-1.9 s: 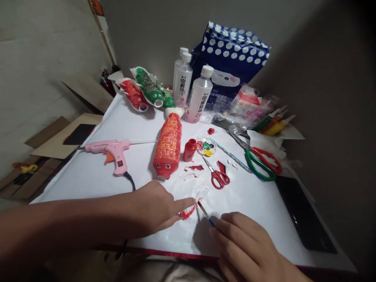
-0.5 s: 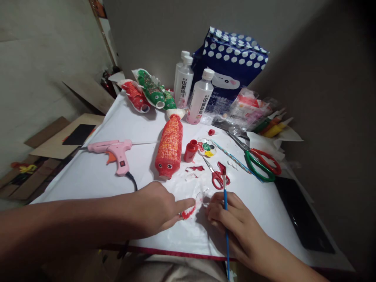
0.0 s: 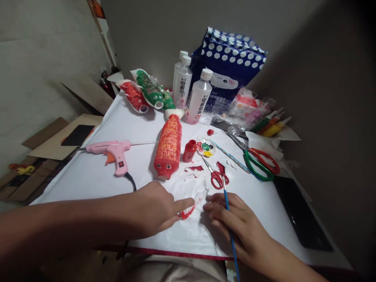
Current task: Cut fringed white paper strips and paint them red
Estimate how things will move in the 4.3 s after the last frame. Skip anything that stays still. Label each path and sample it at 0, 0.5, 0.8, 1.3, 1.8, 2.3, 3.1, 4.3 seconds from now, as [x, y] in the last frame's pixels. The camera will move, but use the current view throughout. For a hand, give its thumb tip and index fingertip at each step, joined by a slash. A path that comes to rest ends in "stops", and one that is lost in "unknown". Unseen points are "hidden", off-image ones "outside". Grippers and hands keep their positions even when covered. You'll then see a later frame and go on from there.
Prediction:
blue paintbrush: [230, 227] [280, 191] [257, 140] [240, 135] [277, 155] [252, 230] [254, 233] [252, 243]
right hand: [217, 222]/[208, 219] [249, 170]/[236, 161] [223, 140]/[222, 145] [212, 138]/[209, 140] [236, 155]/[231, 157] [237, 229]/[226, 218] [238, 229]/[227, 221] [235, 236]/[225, 227]

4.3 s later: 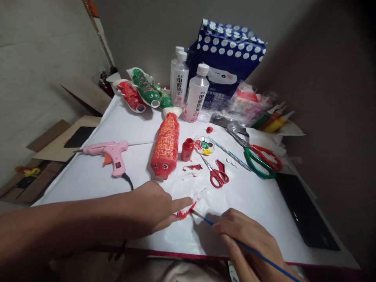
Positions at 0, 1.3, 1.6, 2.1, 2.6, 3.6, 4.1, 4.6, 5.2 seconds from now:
blue paintbrush: [247, 247] [244, 242] [245, 241] [279, 171] [233, 135] [264, 208] [246, 241] stops
right hand: [230, 239]/[219, 230] [229, 237]/[214, 227] [230, 235]/[216, 226] [237, 165]/[228, 160] [208, 139]/[204, 145] [236, 200]/[226, 204] [234, 235]/[217, 227] [232, 232]/[219, 226] [233, 236]/[219, 229]

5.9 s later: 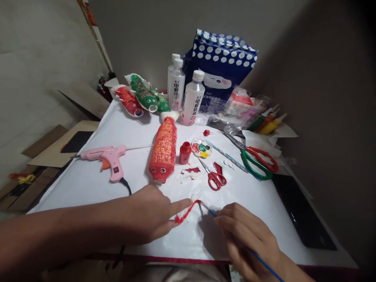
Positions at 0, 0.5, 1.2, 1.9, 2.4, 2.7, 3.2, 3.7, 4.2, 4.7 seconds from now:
blue paintbrush: [242, 242] [242, 242] [264, 153] [228, 147] [249, 152] [265, 217] [253, 228] [256, 225] [251, 228] [256, 234]
left hand: [175, 222]/[192, 200] [175, 223]/[191, 200] [171, 227]/[187, 203] [169, 225]/[184, 202] [171, 225]/[186, 203] [171, 224]/[189, 202] stops
right hand: [229, 239]/[215, 227] [229, 236]/[215, 225] [230, 153]/[222, 153] [204, 149]/[196, 148] [215, 151]/[207, 150] [235, 207]/[225, 208] [235, 223]/[225, 219] [234, 219]/[226, 215] [234, 223]/[223, 217] [235, 223]/[224, 218]

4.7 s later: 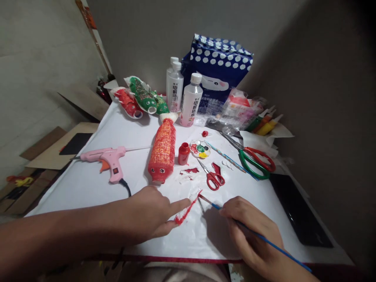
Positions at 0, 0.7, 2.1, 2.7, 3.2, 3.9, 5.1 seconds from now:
blue paintbrush: [251, 231] [246, 221] [249, 231] [250, 233] [249, 239] [247, 233] [244, 245]
right hand: [231, 221]/[221, 216] [231, 216]/[221, 212] [232, 223]/[220, 217] [231, 225]/[218, 219] [231, 230]/[218, 228] [229, 229]/[218, 223] [225, 241]/[212, 237]

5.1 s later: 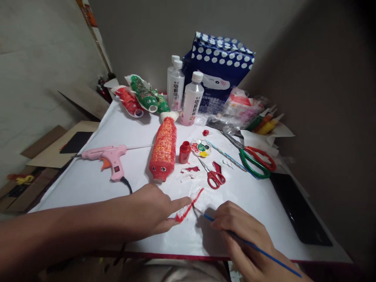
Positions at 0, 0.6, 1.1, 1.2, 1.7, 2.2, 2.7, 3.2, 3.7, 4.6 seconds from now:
blue paintbrush: [246, 241] [242, 245] [239, 249] [239, 250] [239, 247] [239, 246] [231, 257] stops
left hand: [173, 221]/[188, 199] [173, 221]/[188, 199] [175, 220]/[189, 199] [175, 220]/[189, 199] [173, 220]/[188, 198] [173, 221]/[189, 198] [172, 222]/[188, 199] [170, 221]/[189, 200] [166, 220]/[188, 200] [165, 216]/[188, 199]
right hand: [226, 237]/[214, 233] [222, 240]/[212, 241] [223, 241]/[212, 242] [220, 241]/[210, 244] [223, 239]/[212, 239] [228, 239]/[215, 239] [220, 246]/[209, 254] [216, 252]/[206, 257] [214, 250]/[203, 255] [213, 246]/[201, 252]

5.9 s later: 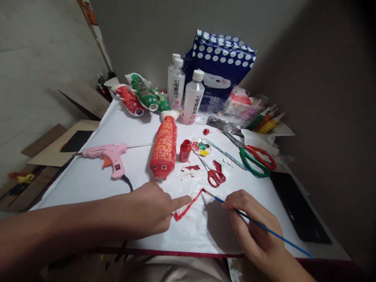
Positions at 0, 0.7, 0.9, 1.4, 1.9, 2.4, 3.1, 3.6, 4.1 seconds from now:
blue paintbrush: [253, 221] [262, 221] [254, 202] [241, 198] stops
left hand: [167, 215]/[189, 198] [176, 227]/[191, 197] [175, 222]/[189, 197] [174, 221]/[191, 197] [176, 209]/[191, 196] [181, 205]/[191, 200] [177, 240]/[190, 234] [176, 240]/[186, 236] unknown
right hand: [232, 212]/[225, 209] [240, 208]/[229, 202] [248, 197]/[235, 188] [258, 196]/[241, 183] [258, 193]/[252, 191] [255, 194]/[248, 197] [242, 187]/[237, 188] [242, 159]/[238, 162] [223, 178]/[216, 180]

